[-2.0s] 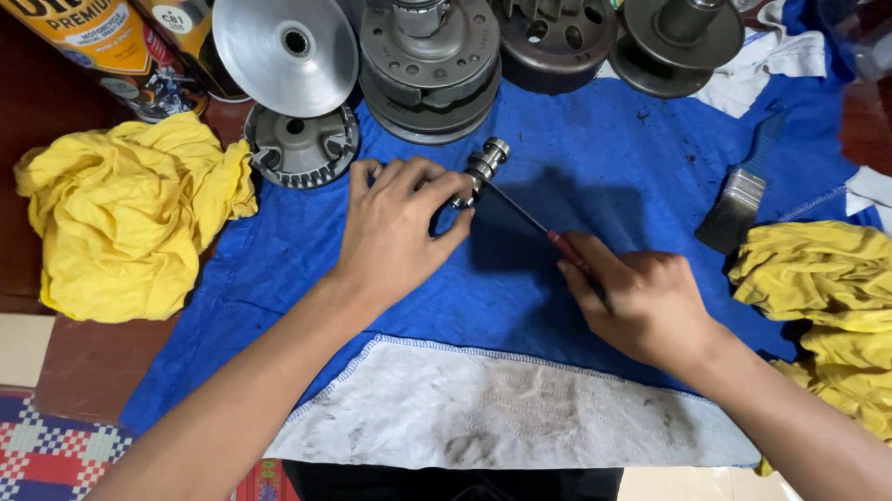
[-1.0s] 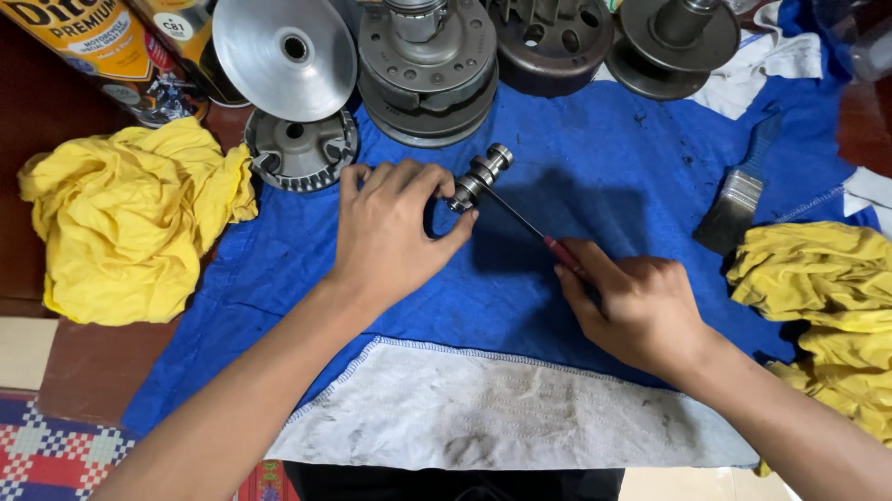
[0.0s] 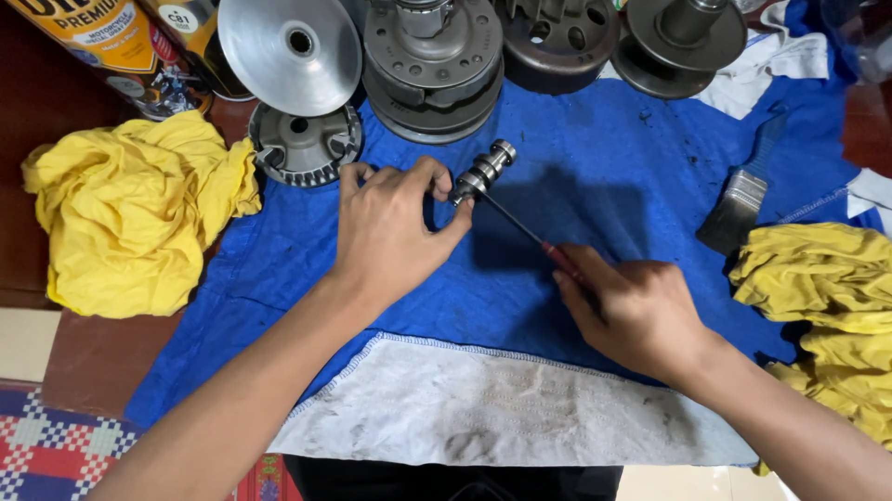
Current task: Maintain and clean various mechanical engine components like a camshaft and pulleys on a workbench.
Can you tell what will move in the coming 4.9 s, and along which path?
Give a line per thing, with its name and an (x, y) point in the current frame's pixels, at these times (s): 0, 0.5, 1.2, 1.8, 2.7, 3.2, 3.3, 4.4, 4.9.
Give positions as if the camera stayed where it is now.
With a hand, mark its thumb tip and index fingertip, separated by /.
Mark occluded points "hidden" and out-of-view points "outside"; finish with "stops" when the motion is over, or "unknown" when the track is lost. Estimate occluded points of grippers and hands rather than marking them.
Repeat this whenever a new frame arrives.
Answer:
steel camshaft with bearings: (482, 173) (476, 166) (469, 165) (458, 160) (461, 160) (471, 166) (470, 167) (472, 166) (482, 177)
left hand: (467, 204)/(443, 193) (454, 198)/(439, 190) (444, 190)/(435, 190) (442, 197)/(429, 181) (456, 202)/(432, 181) (452, 203)/(435, 184) (453, 200)/(435, 184) (460, 198)/(441, 185) (457, 202)/(446, 205)
right hand: (563, 280)/(561, 258) (560, 278)/(559, 258) (561, 274)/(562, 251) (562, 274)/(562, 254) (559, 278)/(559, 258) (563, 272)/(562, 255) (568, 272)/(569, 253) (575, 266)/(572, 247) (566, 272)/(566, 251)

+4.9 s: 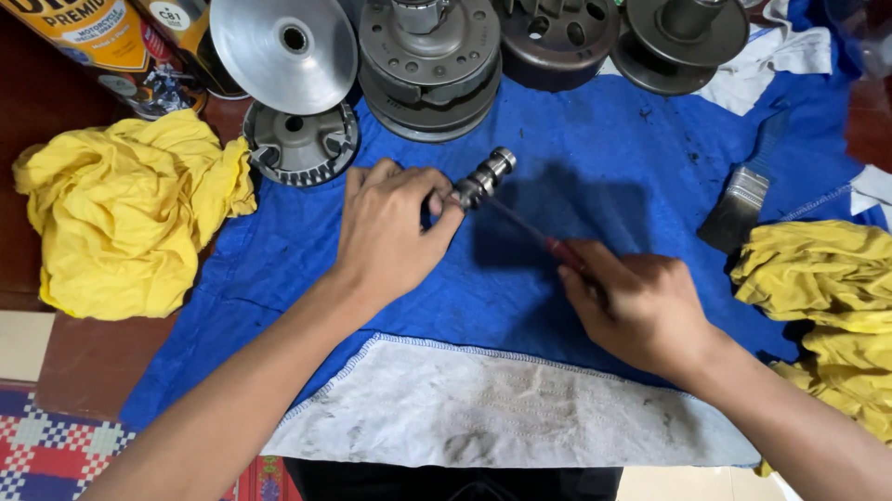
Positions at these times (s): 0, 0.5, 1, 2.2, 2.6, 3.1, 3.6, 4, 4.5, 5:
steel camshaft with bearings: (482, 178) (485, 180) (481, 180) (479, 179) (465, 172) (474, 159) (475, 173) (487, 198) (484, 207) (490, 215)
knife with red handle: (551, 244) (545, 249) (548, 249) (591, 207) (598, 214) (600, 202) (590, 217) (601, 224) (592, 229) (587, 235)
left hand: (457, 203)/(446, 206) (459, 210)/(438, 195) (466, 222)/(434, 203) (459, 207)/(446, 197) (425, 173)/(429, 155) (486, 204)/(492, 145) (466, 190)/(492, 164) (473, 215)/(493, 178) (476, 230)/(503, 192) (480, 234)/(504, 202)
right hand: (566, 273)/(565, 252) (563, 279)/(563, 258) (567, 276)/(570, 265) (616, 240)/(605, 196) (620, 229)/(613, 208) (604, 212)/(604, 204) (602, 223)/(602, 208) (623, 221)/(618, 214) (609, 228)/(611, 213) (603, 238)/(606, 220)

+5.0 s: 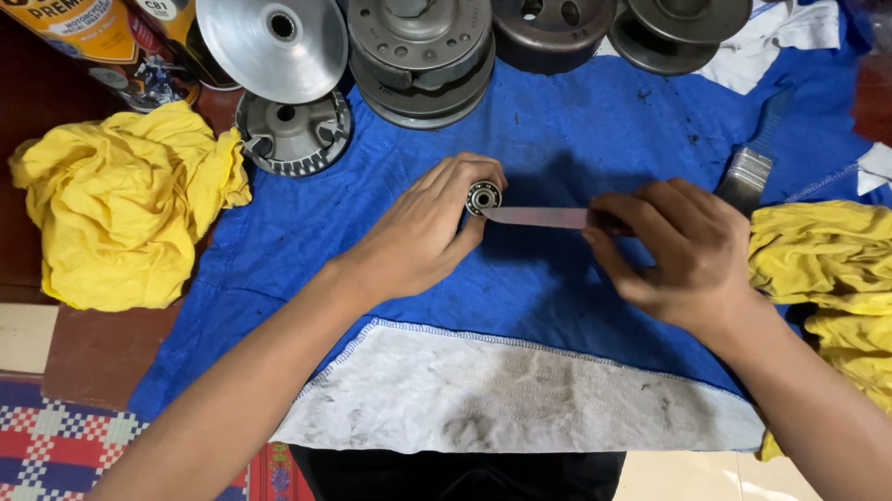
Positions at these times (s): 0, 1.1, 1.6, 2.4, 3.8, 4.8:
steel camshaft with bearings: (482, 199) (500, 193) (492, 196) (494, 200) (494, 202) (488, 194)
knife with red handle: (583, 218) (591, 207) (567, 214) (561, 229) (575, 210) hidden
left hand: (473, 219)/(496, 185) (500, 214)/(519, 185) (500, 218)/(507, 188) (496, 226)/(509, 195) (499, 229)/(512, 199) (498, 222)/(501, 194)
right hand: (599, 221)/(602, 202) (609, 207)/(615, 202) (597, 223)/(577, 201) (587, 233)/(567, 216) (594, 229)/(584, 217) unknown

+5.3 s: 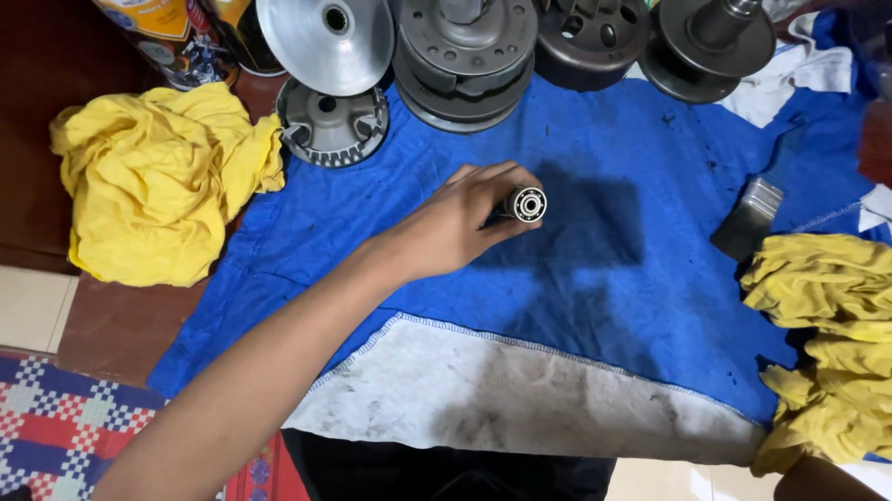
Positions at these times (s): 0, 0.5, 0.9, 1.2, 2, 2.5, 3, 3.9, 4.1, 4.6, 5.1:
knife with red handle: hidden hidden (574, 219) (570, 220) (605, 194) (576, 222) (580, 220) (596, 204) (616, 202) (626, 213) (627, 217)

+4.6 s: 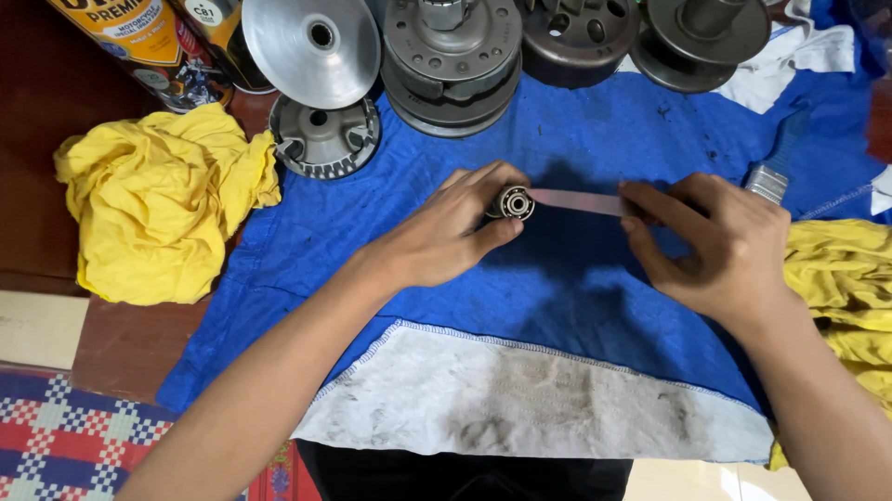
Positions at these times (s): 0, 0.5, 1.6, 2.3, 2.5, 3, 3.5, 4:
knife with red handle: (617, 206) (619, 210) (626, 214) (626, 216) (630, 212) (633, 208) (630, 216) (635, 204)
left hand: (525, 226)/(525, 200) (516, 221)/(522, 206) (509, 211)/(522, 206) (508, 223)/(522, 204) (516, 202)/(526, 199) (511, 206)/(524, 201) (511, 219)/(521, 206) (503, 202)/(525, 196)
right hand: (635, 214)/(631, 183) (638, 216)/(635, 189) (639, 221)/(639, 190) (638, 222)/(639, 194) (638, 218)/(642, 192) (640, 214)/(648, 189) (634, 225)/(642, 198) (639, 209)/(651, 189)

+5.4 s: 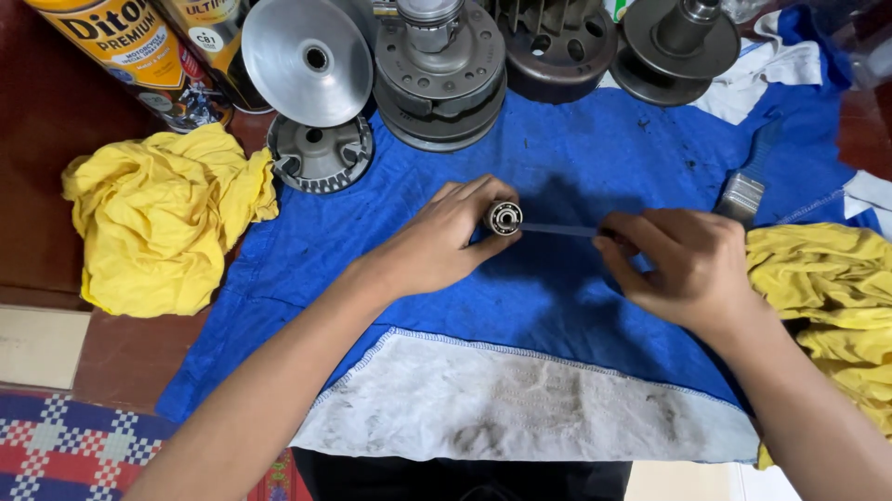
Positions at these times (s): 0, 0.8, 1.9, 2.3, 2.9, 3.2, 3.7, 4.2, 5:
steel camshaft with bearings: (503, 218) (500, 213) (495, 223) (494, 222) (454, 197) (477, 227) stops
knife with red handle: (595, 232) (605, 227) (607, 228) (608, 229) (602, 228) (579, 244) (566, 256) (574, 243) (575, 244)
left hand: (511, 238)/(510, 215) (516, 234)/(509, 213) (520, 237)/(502, 227) (520, 235)/(502, 225) (501, 203)/(500, 195) (502, 245)/(519, 222) (521, 239)/(531, 218) (520, 233)/(529, 211) (514, 230)/(521, 217)
right hand: (609, 235)/(609, 222) (615, 231)/(620, 223) (621, 229)/(627, 218) (615, 227)/(631, 225) (613, 229)/(623, 224) (585, 249)/(601, 234) (574, 257)/(586, 245) (586, 240)/(593, 241) (586, 238)/(594, 243)

